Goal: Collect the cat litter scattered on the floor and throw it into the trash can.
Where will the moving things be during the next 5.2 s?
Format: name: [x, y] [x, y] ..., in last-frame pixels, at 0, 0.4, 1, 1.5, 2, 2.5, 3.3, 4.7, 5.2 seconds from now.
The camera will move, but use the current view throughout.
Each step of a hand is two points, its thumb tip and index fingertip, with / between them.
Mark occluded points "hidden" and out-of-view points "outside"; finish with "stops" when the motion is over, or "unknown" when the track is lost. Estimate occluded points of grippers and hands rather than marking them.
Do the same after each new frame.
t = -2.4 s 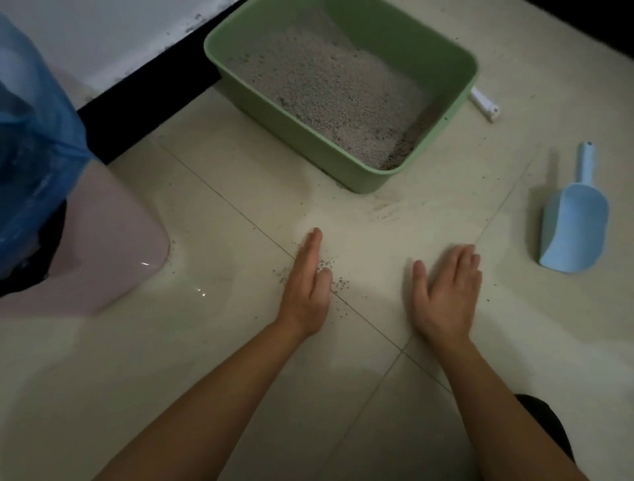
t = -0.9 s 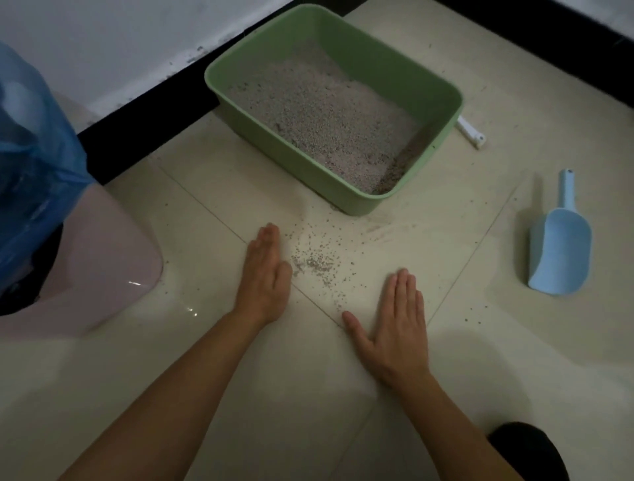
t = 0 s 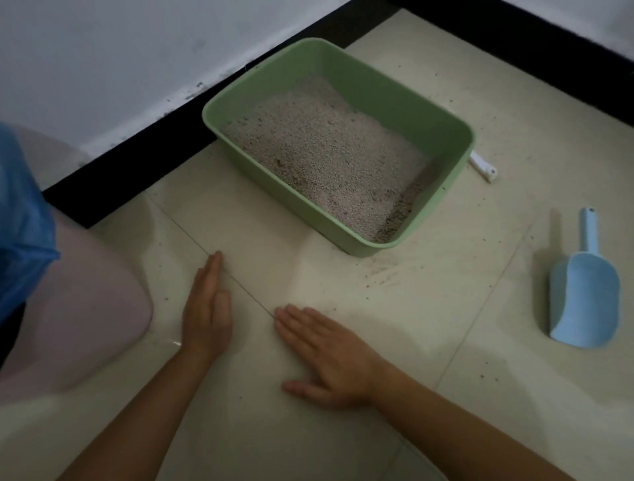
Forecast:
loose gray cat litter granules: [319, 331] [320, 339] [310, 344] [310, 344] [314, 336] [301, 345] [330, 355] [310, 387] [310, 387]
left hand: [223, 290]/[219, 255] [304, 320]/[320, 294] [268, 354]/[260, 305] [235, 360]/[233, 314] [232, 352]/[228, 314] [252, 349]/[255, 322] [332, 362]/[328, 353] outside [15, 170]/[14, 91]
right hand: [287, 375]/[283, 315] [363, 306]/[388, 262] [342, 362]/[366, 300] [319, 380]/[351, 314] [295, 354]/[296, 327] [305, 352]/[300, 344] [367, 290]/[364, 287] outside [265, 261]/[257, 248]

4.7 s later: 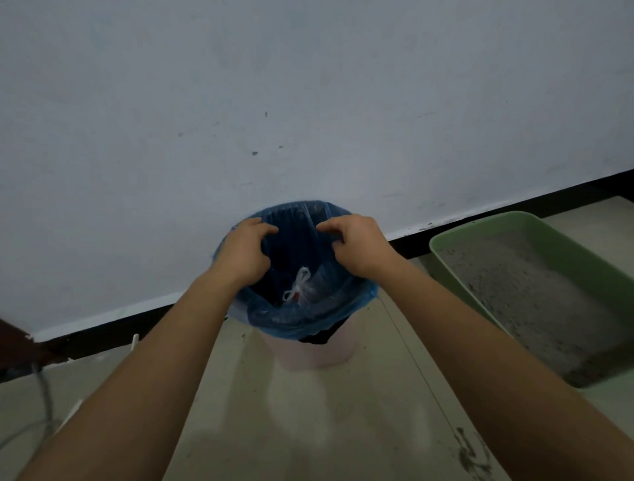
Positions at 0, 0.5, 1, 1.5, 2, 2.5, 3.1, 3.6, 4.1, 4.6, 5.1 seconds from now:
loose gray cat litter granules: [472, 454] [472, 454] [472, 454] [472, 454] [461, 465] [453, 464] [467, 472] outside outside stops
left hand: [262, 257]/[273, 227] [411, 265]/[421, 240] [393, 410]/[408, 384] [410, 421]/[417, 397] [393, 410]/[398, 387] [395, 413]/[399, 397] outside/[452, 461] outside [338, 234]/[336, 234] [259, 265]/[264, 241] [318, 241]/[312, 229]
right hand: [336, 241]/[318, 223] [465, 349]/[457, 339] [451, 460]/[452, 418] outside/[514, 453] outside/[471, 439] [447, 465]/[443, 460] [514, 439]/[512, 438] [507, 423]/[503, 427] [416, 242]/[412, 247] [328, 250]/[319, 239] [388, 257]/[383, 271]

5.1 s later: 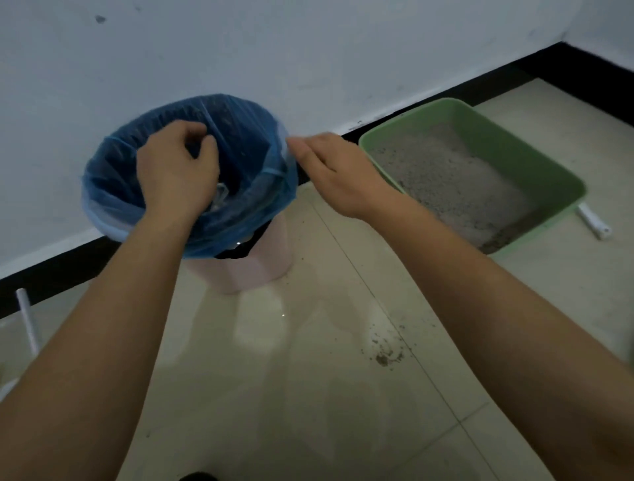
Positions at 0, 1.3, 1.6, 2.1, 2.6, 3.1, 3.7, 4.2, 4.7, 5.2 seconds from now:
loose gray cat litter granules: [386, 353] [383, 351] [392, 362] [378, 356] [375, 360] [369, 359] [396, 348] [383, 366] stops
left hand: [207, 133]/[202, 121] [345, 336]/[342, 299] [379, 380]/[387, 341] [319, 345]/[318, 323] [332, 345]/[331, 326] [338, 343]/[335, 335] [402, 366]/[391, 369] [369, 337]/[369, 338] [165, 160]/[156, 134] [241, 124]/[237, 109]
right hand: [295, 144]/[297, 166] [380, 391]/[395, 329] [418, 387]/[443, 332] [380, 399]/[388, 344] [375, 370]/[370, 339] [371, 359]/[371, 356] [419, 318]/[418, 317] [401, 266]/[400, 266] [244, 144]/[238, 121] [361, 200]/[350, 194]

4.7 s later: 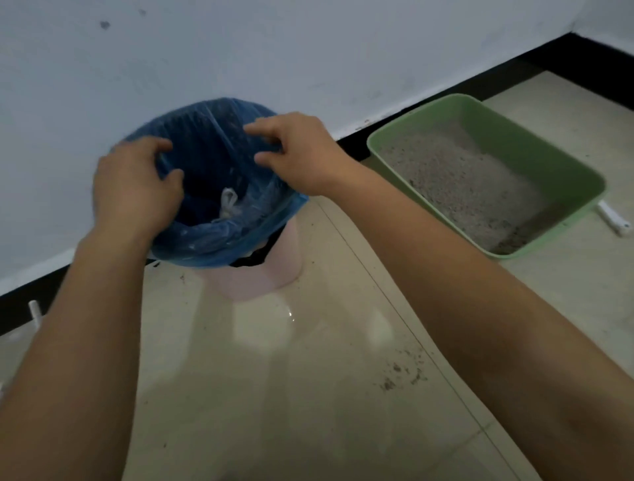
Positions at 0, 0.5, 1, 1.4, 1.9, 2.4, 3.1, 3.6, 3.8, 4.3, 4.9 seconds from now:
loose gray cat litter granules: [400, 373] [400, 373] [400, 373] [391, 381] [396, 366] [398, 375] [393, 381] [410, 376] [413, 375] [402, 380] [402, 380]
left hand: [177, 168]/[167, 142] [256, 130]/[251, 114] [347, 351]/[349, 327] [338, 349]/[338, 326] [346, 352]/[348, 328] [354, 367]/[359, 336] [364, 369]/[366, 351] [392, 383]/[387, 367] [401, 380]/[392, 378] [356, 255]/[356, 260] [236, 153]/[216, 120]
right hand: [257, 150]/[249, 126] [377, 203]/[365, 197] [396, 414]/[415, 343] [386, 426]/[388, 358] [399, 421]/[396, 357] [411, 412]/[397, 356] [397, 383]/[393, 377] [441, 351]/[440, 352] [444, 338]/[443, 339] [386, 211]/[386, 214] [322, 176]/[323, 153]

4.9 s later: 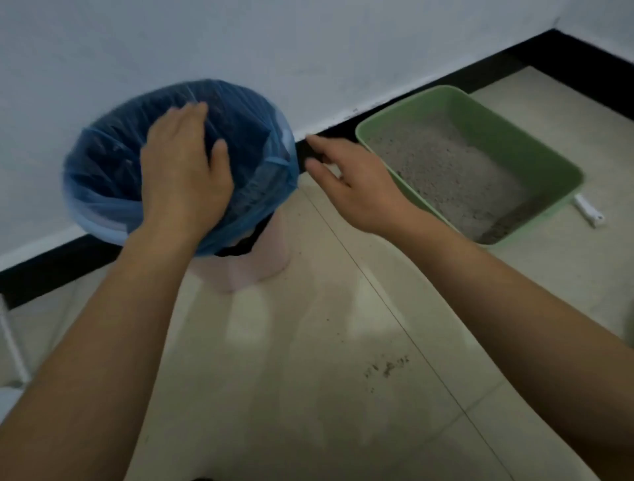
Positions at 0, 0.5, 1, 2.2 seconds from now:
loose gray cat litter granules: [386, 368] [386, 368] [379, 369] [396, 356]
left hand: [218, 134]/[196, 99] [348, 331]/[356, 321] [346, 337]/[350, 335] [312, 136]/[311, 149]
right hand: [309, 161]/[310, 138] [407, 371]/[425, 345] [382, 374]/[383, 362] [364, 139]/[364, 147]

